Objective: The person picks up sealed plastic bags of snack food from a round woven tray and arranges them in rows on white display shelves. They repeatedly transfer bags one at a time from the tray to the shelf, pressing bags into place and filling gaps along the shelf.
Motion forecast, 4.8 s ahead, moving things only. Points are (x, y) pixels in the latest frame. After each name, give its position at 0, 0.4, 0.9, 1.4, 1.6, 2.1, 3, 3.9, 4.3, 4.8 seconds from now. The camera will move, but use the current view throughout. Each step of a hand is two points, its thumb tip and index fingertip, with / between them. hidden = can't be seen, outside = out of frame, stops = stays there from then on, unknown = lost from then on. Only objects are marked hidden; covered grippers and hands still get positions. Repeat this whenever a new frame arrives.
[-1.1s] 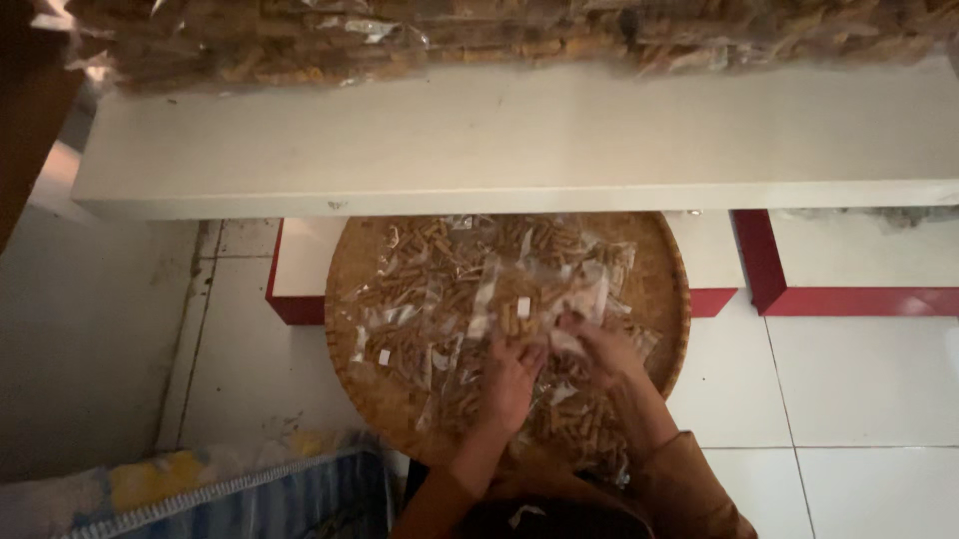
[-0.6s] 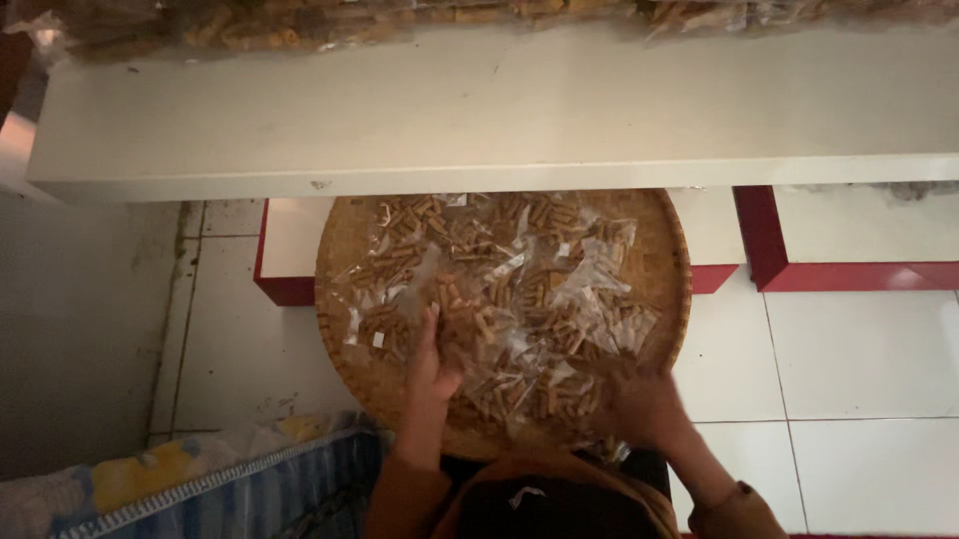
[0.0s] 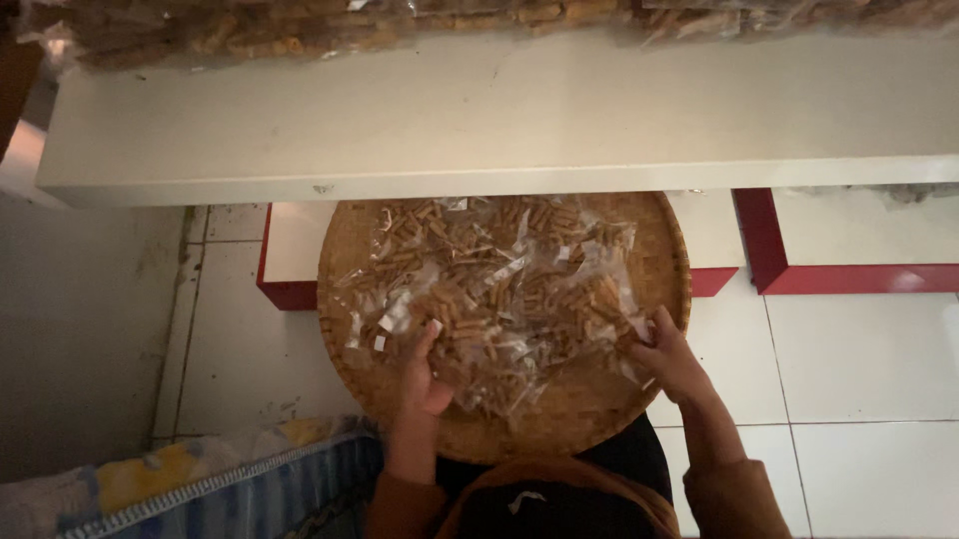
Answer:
bunch of clear bags of snack sticks: (462, 337) (479, 332) (504, 335) (525, 324) (513, 317) (545, 331) hidden hidden hidden hidden
bunch of clear bags of snack sticks: hidden hidden hidden hidden hidden hidden (604, 323) (592, 319) (598, 319) (542, 309)
left hand: (432, 325)/(442, 312) (460, 330)/(460, 319) (492, 323)/(479, 319) (524, 356)/(517, 327) (515, 347)/(489, 315) (516, 336)/(517, 326) (441, 325)/(448, 315) (493, 380)/(469, 346) (531, 380)/(523, 354) (537, 337)/(526, 320)
right hand: (626, 346)/(634, 326) (589, 317)/(596, 301) (616, 322)/(603, 261) (529, 331)/(541, 251) (530, 329)/(554, 262) (563, 346)/(568, 297) outside (604, 326)/(637, 270) (630, 331)/(642, 294) (579, 353)/(581, 298)

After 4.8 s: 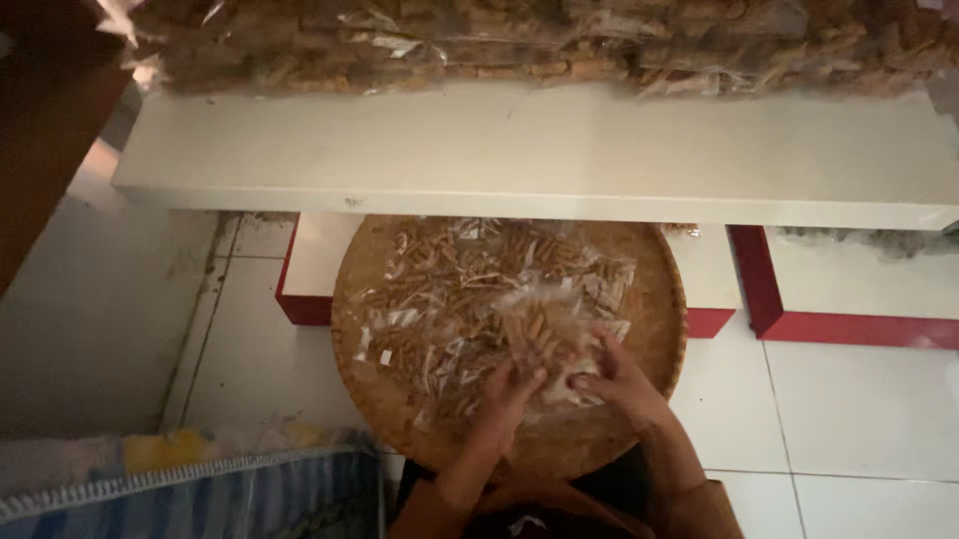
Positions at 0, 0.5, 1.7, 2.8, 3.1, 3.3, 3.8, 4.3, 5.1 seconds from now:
bunch of clear bags of snack sticks: (545, 337) (532, 343) (405, 356) (497, 361) (496, 366) (500, 361) (494, 343) (495, 348) (544, 364)
clear bag of snack sticks: hidden hidden (568, 338) (572, 327) (580, 298) (586, 301) hidden hidden hidden
left hand: (539, 363)/(530, 348) (523, 367)/(510, 358) (387, 346)/(394, 334) (496, 357)/(481, 354) (482, 359)/(478, 359) (491, 352)/(490, 369) (485, 342)/(486, 343) (474, 347)/(467, 346) (541, 385)/(526, 368)
right hand: (579, 380)/(583, 328) (553, 388)/(545, 357) (485, 415)/(487, 382) (585, 330)/(597, 316) (609, 321)/(620, 309) (613, 348)/(608, 330) (533, 384)/(544, 364) (537, 394)/(542, 381) (551, 387)/(557, 370)

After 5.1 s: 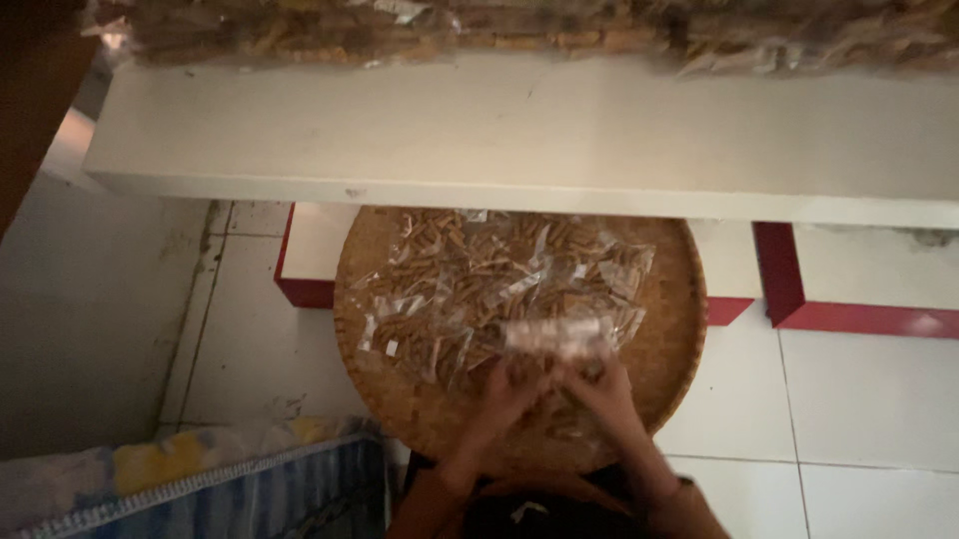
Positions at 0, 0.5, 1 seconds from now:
bunch of clear bags of snack sticks: (554, 352) (561, 355) (798, 275)
left hand: (551, 375)/(535, 355) (559, 401)/(522, 335) (550, 416)/(521, 332)
right hand: (561, 377)/(567, 358) (563, 376)/(576, 346) (824, 297)/(852, 252)

